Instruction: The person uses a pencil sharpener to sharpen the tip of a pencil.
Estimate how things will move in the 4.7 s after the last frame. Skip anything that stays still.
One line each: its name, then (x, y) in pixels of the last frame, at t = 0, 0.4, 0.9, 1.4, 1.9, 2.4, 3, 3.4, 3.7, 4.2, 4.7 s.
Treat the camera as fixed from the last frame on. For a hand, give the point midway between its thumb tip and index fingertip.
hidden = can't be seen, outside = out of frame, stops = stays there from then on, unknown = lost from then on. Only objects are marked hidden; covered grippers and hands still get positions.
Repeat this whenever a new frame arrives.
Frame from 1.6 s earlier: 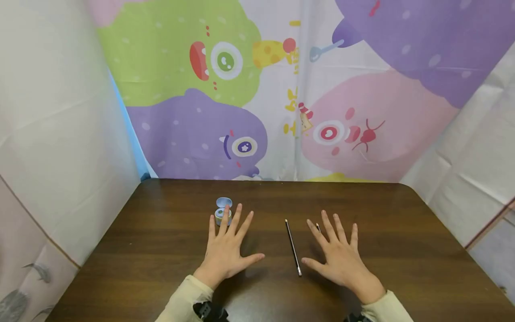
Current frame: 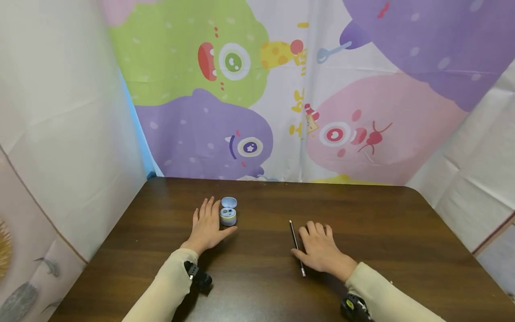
blue pencil sharpener with yellow band: (229, 216) (229, 216) (228, 215) (237, 215) (247, 210) (256, 213) (263, 220) (266, 221) (266, 220) (264, 225) (264, 226)
black pencil: (297, 248) (297, 248) (297, 246) (292, 234) (302, 214) (307, 208) (302, 214) (299, 218) (298, 218) (297, 222) (297, 224)
left hand: (227, 210) (227, 212) (227, 214) (236, 215) (244, 210) (251, 214) (257, 219) (258, 220) (258, 219) (258, 223) (258, 224)
right hand: (292, 239) (292, 244) (293, 246) (296, 239) (307, 218) (313, 208) (311, 212) (308, 216) (304, 218) (302, 219) (299, 219)

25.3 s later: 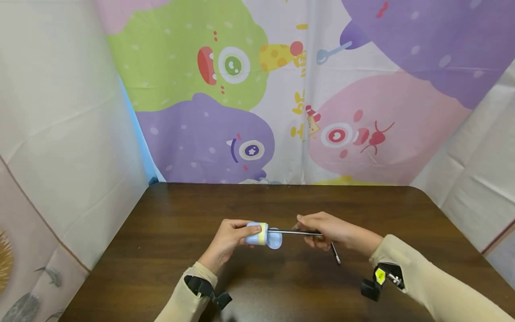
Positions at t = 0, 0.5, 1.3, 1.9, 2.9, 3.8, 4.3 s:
right hand: (292, 223) (293, 230) (289, 230) (290, 234) (288, 227) (293, 238) (296, 238)

